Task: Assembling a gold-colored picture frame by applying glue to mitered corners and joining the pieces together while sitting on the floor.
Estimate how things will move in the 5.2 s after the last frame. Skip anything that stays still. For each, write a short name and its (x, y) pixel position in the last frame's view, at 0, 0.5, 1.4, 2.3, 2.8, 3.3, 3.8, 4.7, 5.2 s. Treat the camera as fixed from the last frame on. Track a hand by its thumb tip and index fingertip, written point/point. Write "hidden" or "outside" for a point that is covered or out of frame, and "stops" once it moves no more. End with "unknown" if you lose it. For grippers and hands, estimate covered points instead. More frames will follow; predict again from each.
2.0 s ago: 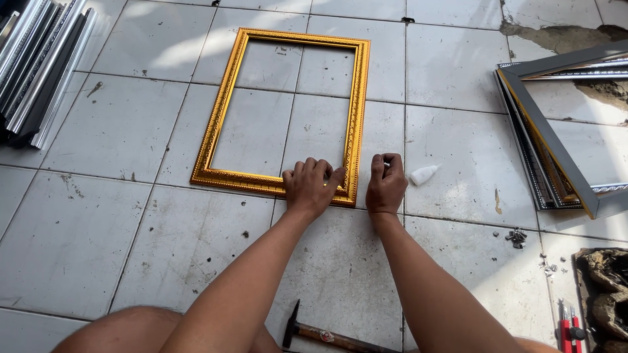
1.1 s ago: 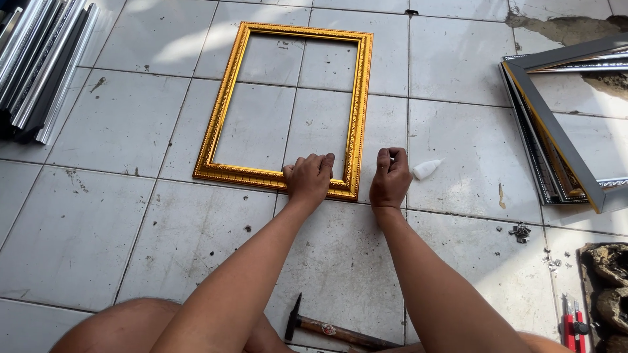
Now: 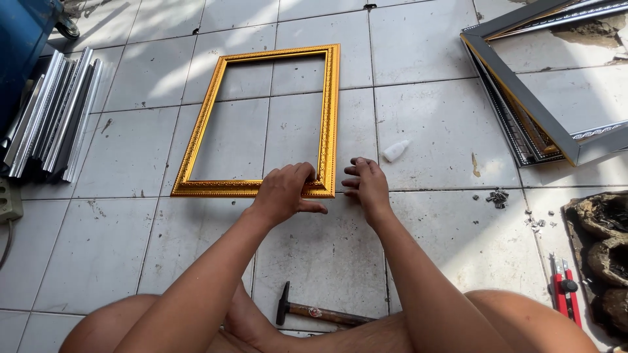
gold picture frame: (261, 118) (260, 145) (281, 70) (422, 94) (434, 105) (387, 92) (422, 121) (412, 140) (415, 142)
small white glue bottle: (395, 150) (395, 150) (395, 150) (395, 150) (395, 150) (402, 164) (356, 194) (328, 214) (328, 214)
left hand: (328, 205)/(311, 179) (309, 241)/(284, 202) (270, 224)/(260, 206) (316, 224)/(296, 200) (315, 221)/(299, 200) (312, 217)/(290, 198) (311, 224)/(297, 204) stops
right hand: (361, 157)/(353, 161) (317, 167)/(307, 178) (317, 208)/(316, 187) (319, 235)/(323, 215) (408, 163)/(423, 167) (387, 162)/(407, 164) (346, 208)/(350, 191) (322, 228)/(316, 215) (322, 230)/(316, 214)

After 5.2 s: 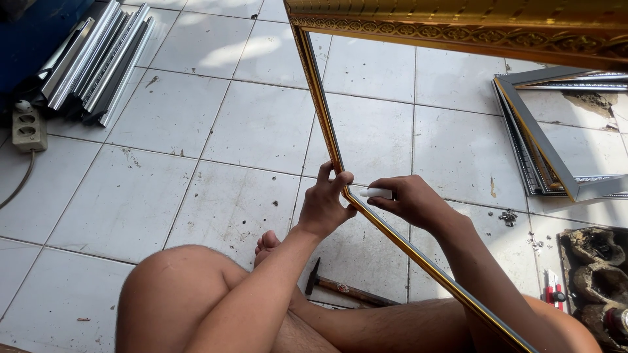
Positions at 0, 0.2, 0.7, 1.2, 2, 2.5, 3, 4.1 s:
gold picture frame: (461, 147) (460, 148) (460, 147) (465, 142) (445, 103) (457, 89) (439, 78) (401, 95)
small white glue bottle: (379, 193) (378, 194) (376, 195) (418, 179) (434, 196) stops
left hand: (353, 204)/(349, 183) (353, 204)/(349, 183) (352, 204)/(349, 183) (353, 203)/(349, 182) (354, 200)/(342, 175) (375, 197)/(328, 140) (343, 164)/(341, 165) (348, 169)/(342, 169)
right hand: (374, 205)/(368, 191) (374, 206)/(368, 193) (373, 205)/(366, 193) (409, 184)/(412, 174) (421, 197)/(434, 175) (371, 197)/(368, 188) (402, 168)/(391, 168) (403, 164)/(392, 166)

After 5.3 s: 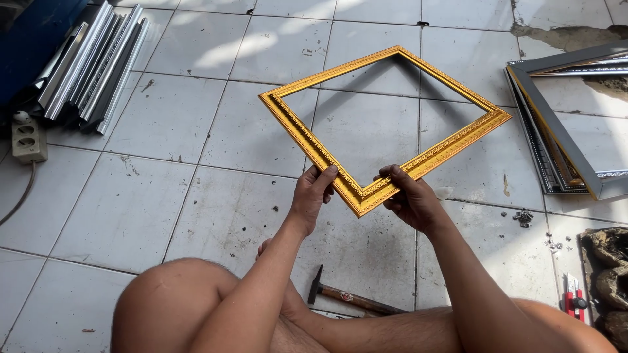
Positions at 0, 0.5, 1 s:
left hand: (337, 168)/(335, 174) (363, 184)/(337, 176) (358, 174)/(337, 176)

